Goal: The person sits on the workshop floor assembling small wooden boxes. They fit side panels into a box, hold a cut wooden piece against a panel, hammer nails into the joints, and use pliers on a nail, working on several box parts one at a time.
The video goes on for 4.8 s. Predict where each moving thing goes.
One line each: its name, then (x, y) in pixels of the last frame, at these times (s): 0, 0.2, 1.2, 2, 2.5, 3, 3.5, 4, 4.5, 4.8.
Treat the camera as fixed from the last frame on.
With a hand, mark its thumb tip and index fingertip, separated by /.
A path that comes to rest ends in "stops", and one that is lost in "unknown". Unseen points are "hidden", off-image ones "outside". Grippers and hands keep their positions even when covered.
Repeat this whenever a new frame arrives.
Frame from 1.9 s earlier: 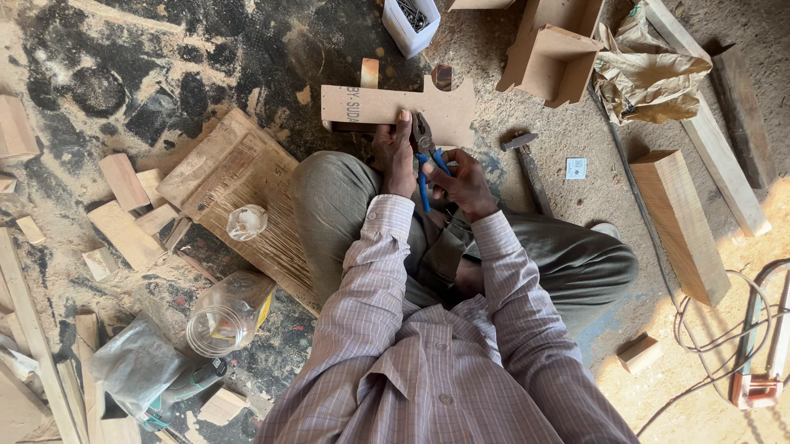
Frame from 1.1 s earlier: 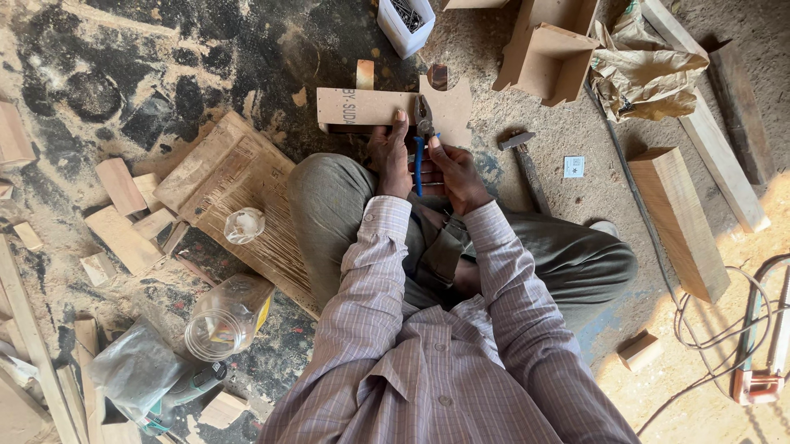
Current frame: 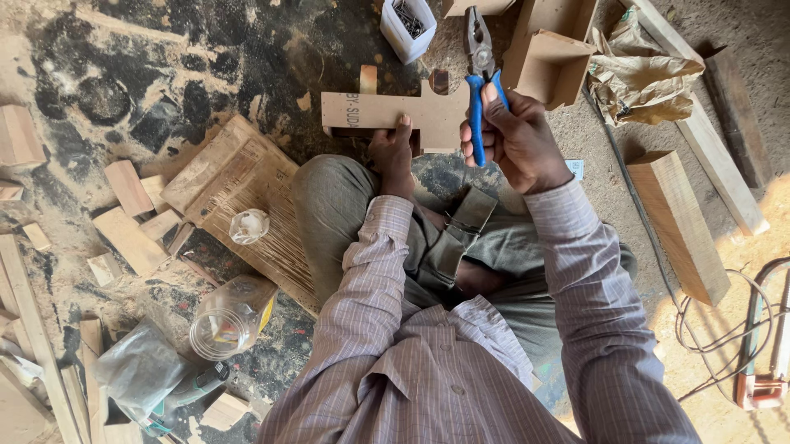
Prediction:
blue-handled pliers: (481, 78) (465, 157) (478, 197) stops
small hammer with wooden handle: (526, 168) (526, 168) (526, 168) (525, 166) (532, 160) (485, 134) (471, 134) (451, 133) (450, 133) (454, 126)
left hand: (407, 109)/(404, 114) (422, 137)/(381, 122) (400, 115)/(405, 105) (400, 117)/(387, 90) (408, 118)/(396, 96) (419, 117)/(404, 99) (425, 114)/(409, 99) (425, 119)/(411, 106) stops
right hand: (488, 107)/(476, 124) (470, 161)/(459, 178) (478, 186)/(482, 180) (516, 183)/(529, 161) (521, 170)/(529, 157) (482, 162)/(501, 137) (470, 158)/(497, 129) (461, 160)/(470, 123) stops

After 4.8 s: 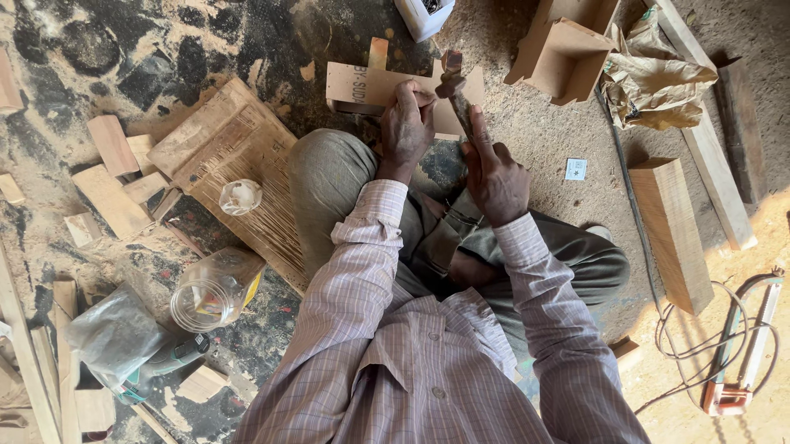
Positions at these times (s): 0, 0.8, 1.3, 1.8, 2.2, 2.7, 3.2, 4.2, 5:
small hammer with wooden handle: (463, 111) (460, 115) (468, 118) (456, 108) (464, 103) (465, 111) (472, 106) (478, 106) (468, 106)
left hand: (434, 101)/(420, 90) (432, 102)/(419, 87) (415, 107)/(387, 106) (427, 87)/(423, 85) stops
right hand: (464, 149)/(478, 113) (464, 148)/(477, 111) (470, 150)/(486, 113) (469, 140)/(466, 101) (472, 138)/(478, 100) (472, 143)/(481, 104) (471, 142)/(484, 105) (472, 142)/(487, 106) (469, 143)/(480, 108)

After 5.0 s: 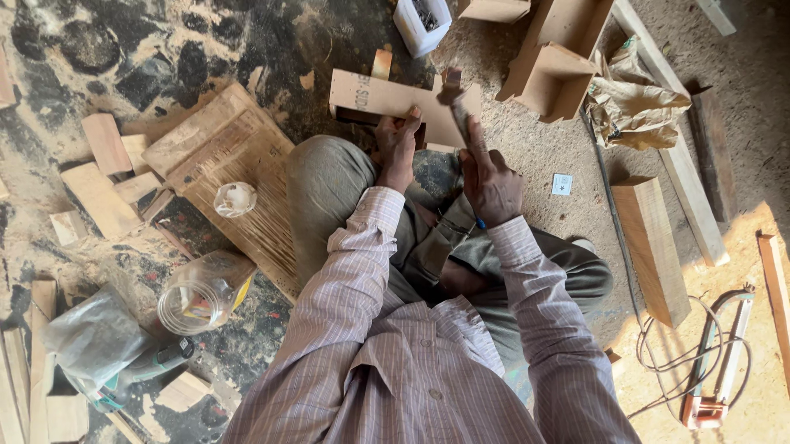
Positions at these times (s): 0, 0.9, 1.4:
small hammer with wooden handle: (460, 121) (497, 194) (510, 172)
wooden box assembly with printed side panel: (405, 105) (431, 109) (439, 136)
left hand: (419, 103)/(415, 102) (427, 95)/(425, 94) (456, 96)/(442, 112)
right hand: (460, 157)/(472, 123) (495, 171)/(533, 147) (466, 181)/(473, 159)

